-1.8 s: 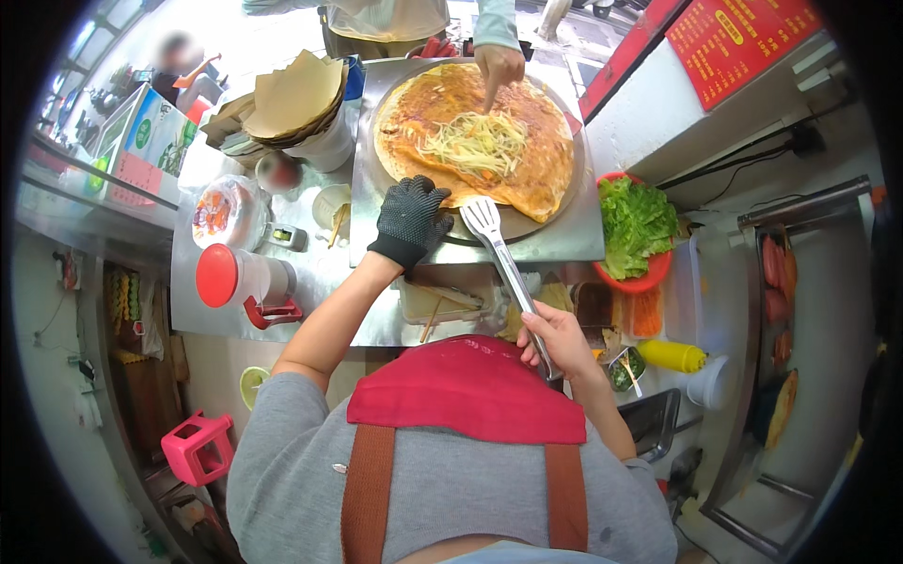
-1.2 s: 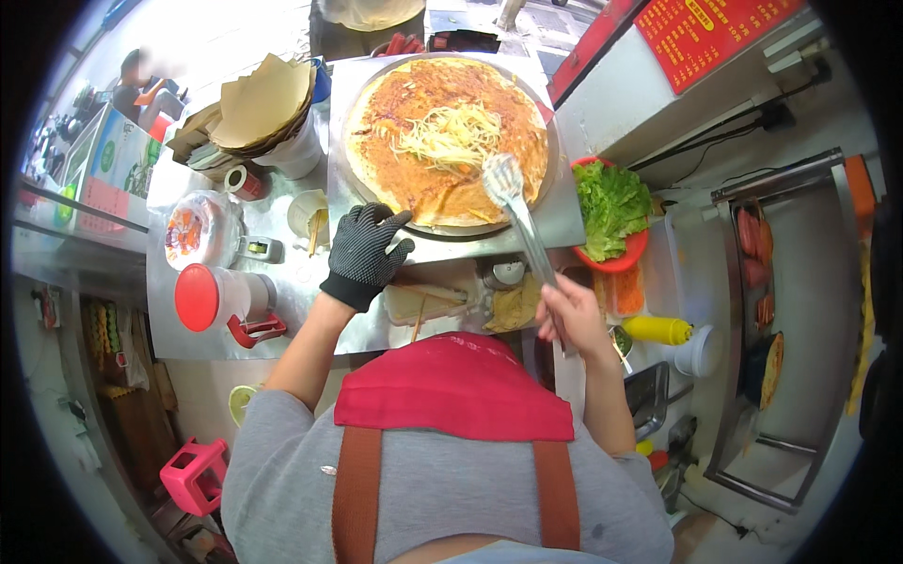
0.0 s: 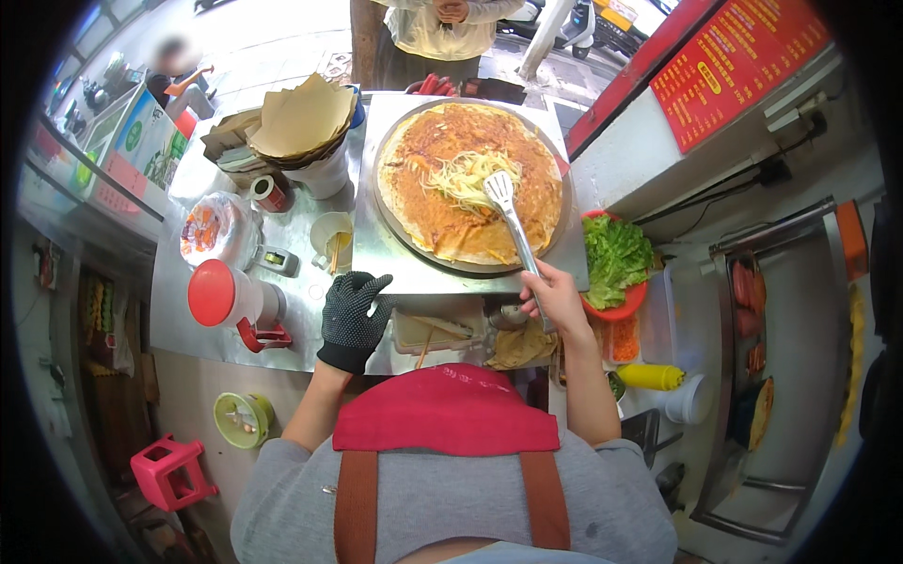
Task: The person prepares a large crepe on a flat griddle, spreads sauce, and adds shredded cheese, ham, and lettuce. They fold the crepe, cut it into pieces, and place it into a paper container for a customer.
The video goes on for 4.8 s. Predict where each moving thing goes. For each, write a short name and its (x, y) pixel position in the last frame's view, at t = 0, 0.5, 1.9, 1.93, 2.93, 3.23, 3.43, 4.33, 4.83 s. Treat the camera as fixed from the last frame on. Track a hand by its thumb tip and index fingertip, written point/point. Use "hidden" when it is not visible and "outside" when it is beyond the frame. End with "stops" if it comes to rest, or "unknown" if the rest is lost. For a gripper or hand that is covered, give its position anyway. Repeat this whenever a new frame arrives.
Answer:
metal tongs: (519, 240) (525, 225) (537, 244) (539, 249) (527, 222) (526, 214) (521, 213) (537, 218) (569, 238)
left hand: (391, 301)/(390, 280) (397, 297)/(398, 277) (400, 304)/(398, 285) (402, 304)/(400, 285) (408, 307)/(407, 286) (406, 308)/(405, 287) (411, 311)/(408, 289) (429, 307)/(429, 288) (452, 308)/(459, 289)
right hand: (527, 271)/(522, 263) (533, 257)/(524, 254) (552, 272)/(540, 268) (552, 273)/(540, 270) (541, 272)/(540, 257) (560, 256)/(561, 224) (561, 253)/(558, 222) (552, 262)/(547, 245) (579, 279)/(574, 261)

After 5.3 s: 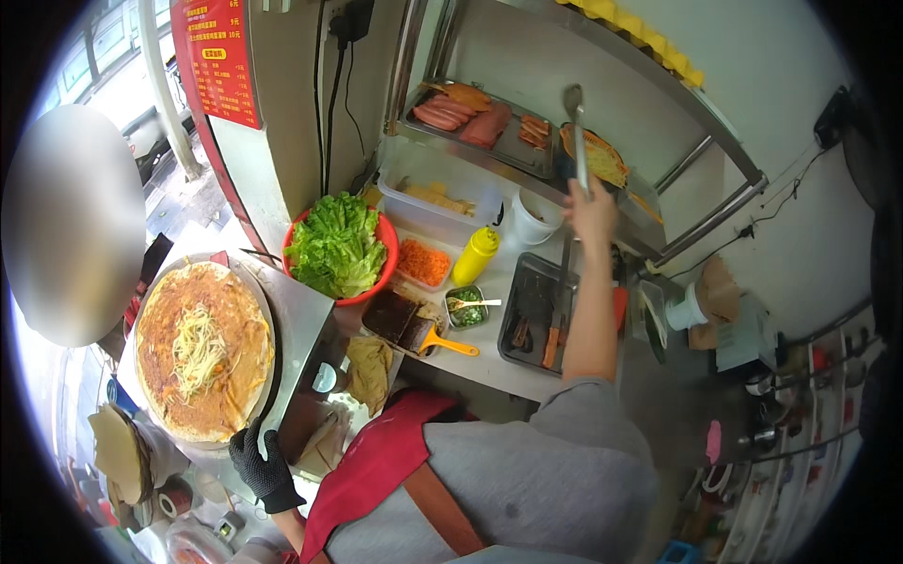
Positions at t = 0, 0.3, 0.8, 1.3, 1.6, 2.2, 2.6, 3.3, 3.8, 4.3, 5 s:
metal tongs: (580, 147) (604, 155) (591, 168) (599, 180) (610, 177) (297, 294) (300, 295) (295, 259) (351, 200) (450, 198) (457, 197)
left hand: (272, 433)/(257, 420) (277, 421)/(263, 408) (277, 441)/(260, 428) (286, 424)/(270, 408) (287, 425)/(271, 410) (300, 425)/(285, 410) (281, 367)/(260, 360) (226, 333)/(222, 337) (256, 354)/(248, 354) (294, 352)/(286, 346) (299, 353)/(289, 345)
right hand: (570, 185)/(574, 182) (598, 192)/(617, 186) (588, 185)/(587, 187) (597, 209)/(612, 205) (595, 205)/(603, 203) (335, 314)/(331, 314) (329, 296)/(326, 304) (301, 261)/(300, 271) (392, 220)/(387, 198) (475, 206)/(475, 207) (479, 210)/(480, 201)

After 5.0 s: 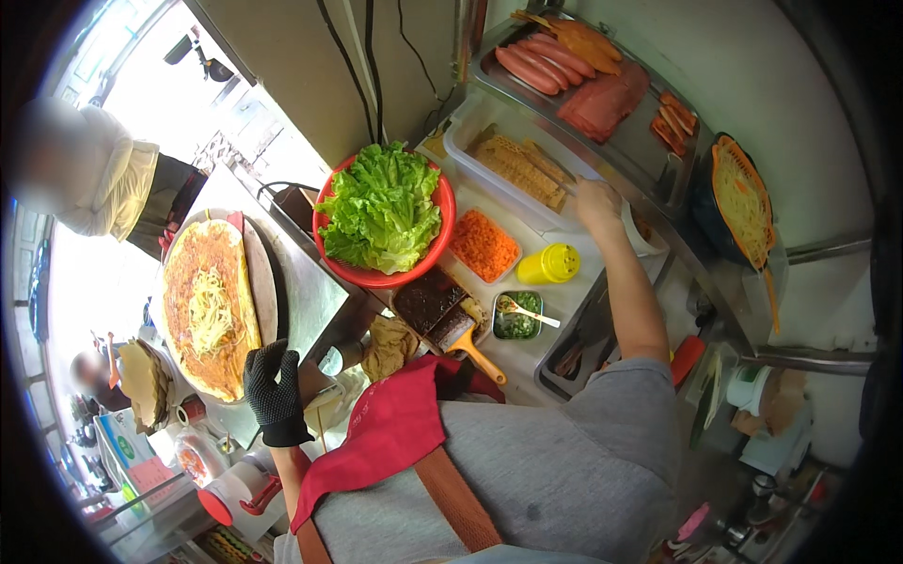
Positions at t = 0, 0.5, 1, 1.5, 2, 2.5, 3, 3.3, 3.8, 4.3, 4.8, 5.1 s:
metal tongs: (553, 169) (555, 171) (561, 171) (554, 171) (548, 166) (542, 166) (547, 163) (535, 172) (268, 233) (231, 304) (241, 298) (415, 189)
golden rectangular cracker: hidden hidden hidden hidden hidden (514, 159) (516, 156) (477, 131) (196, 235) (200, 314) (209, 314) (209, 314)
right hand: (576, 196)/(581, 182) (582, 200)/(585, 187) (588, 202)/(592, 189) (582, 188)/(582, 190) (574, 183)/(575, 186) (569, 176)/(571, 180) (576, 175)/(576, 177) (569, 209)/(572, 189) (342, 257)/(311, 227) (278, 285)/(243, 289) (302, 285)/(258, 280) (459, 257)/(458, 211)

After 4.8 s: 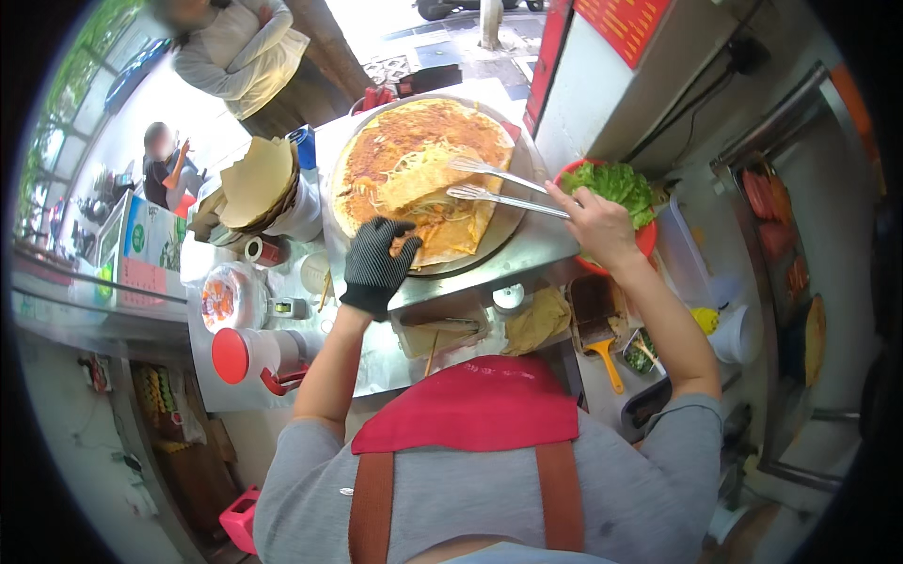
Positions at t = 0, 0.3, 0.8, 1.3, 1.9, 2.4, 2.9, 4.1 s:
metal tongs: (508, 188) (680, 215) (712, 253) (713, 253) (551, 198) (520, 184) (561, 167) (541, 156)
pink ham slice: (512, 131) (512, 131) (512, 131) (512, 131) (512, 131) (512, 131) (512, 131) (476, 103)
left hand: (419, 241)/(410, 230) (438, 222)/(433, 210) (544, 256)/(543, 243) (572, 268)/(572, 255) (507, 301)/(499, 288) (415, 331)/(407, 322) (439, 323)/(433, 312) (438, 319)/(430, 309)
right hand: (574, 218)/(551, 187) (680, 274)/(696, 245) (717, 280)/(723, 275) (719, 282)/(724, 271) (607, 234)/(600, 207) (567, 226)/(565, 187) (576, 185)/(571, 179) (567, 215)/(557, 191)

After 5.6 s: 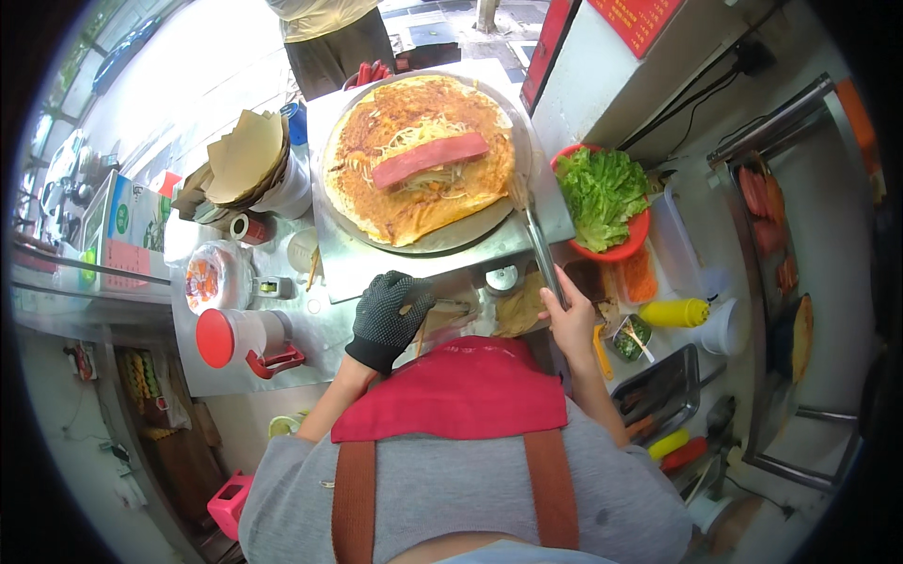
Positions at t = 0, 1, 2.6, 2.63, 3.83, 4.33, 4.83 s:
metal tongs: (539, 247) (568, 272) (512, 154) (510, 154) (638, 249) (644, 242) (647, 229)
left hand: (429, 298)/(425, 288) (419, 313)/(418, 299) (453, 322)/(451, 312) (453, 322)/(452, 312) (478, 298)/(476, 283) (496, 306)/(492, 290) (475, 303)/(474, 287)
right hand: (544, 290)/(555, 264) (566, 313)/(589, 283) (568, 153)/(546, 136) (566, 152)/(545, 135) (640, 282)/(641, 273) (645, 275)/(649, 260) (642, 258)/(646, 254)

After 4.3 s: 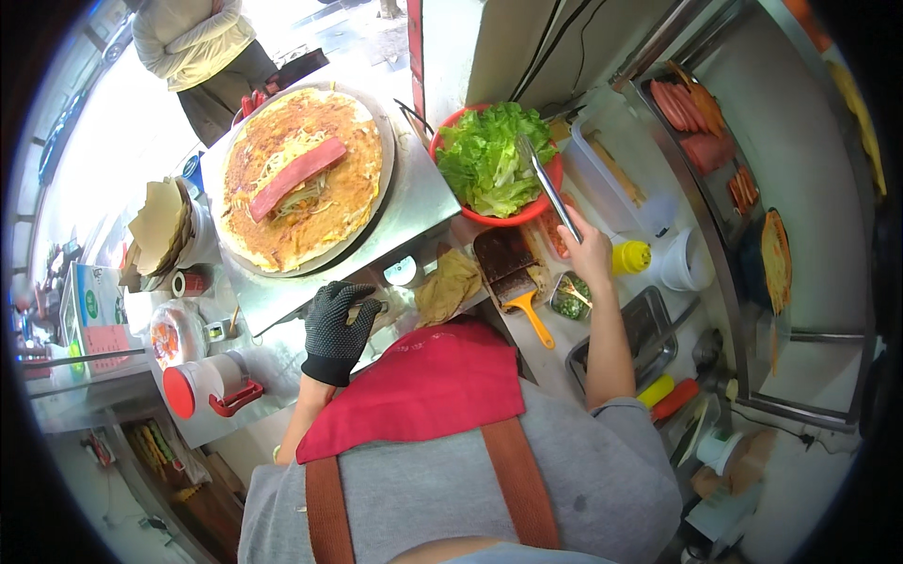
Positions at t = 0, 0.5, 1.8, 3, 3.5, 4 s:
metal tongs: (552, 193) (554, 177) (569, 187) (537, 178) (553, 177) (485, 227)
green lettuce leaf: hidden hidden (521, 133) (502, 166) (499, 149) (371, 203)
left hand: (378, 307)/(371, 292) (356, 309)/(351, 294) (360, 324)/(354, 310) (371, 318)/(364, 305) (381, 310)/(375, 293) (353, 216)/(331, 145)
right hand: (560, 229)/(564, 211) (554, 211)/(561, 204) (570, 227)/(581, 206) (550, 208)/(557, 191) (564, 219)/(570, 197) (542, 270)/(532, 234)

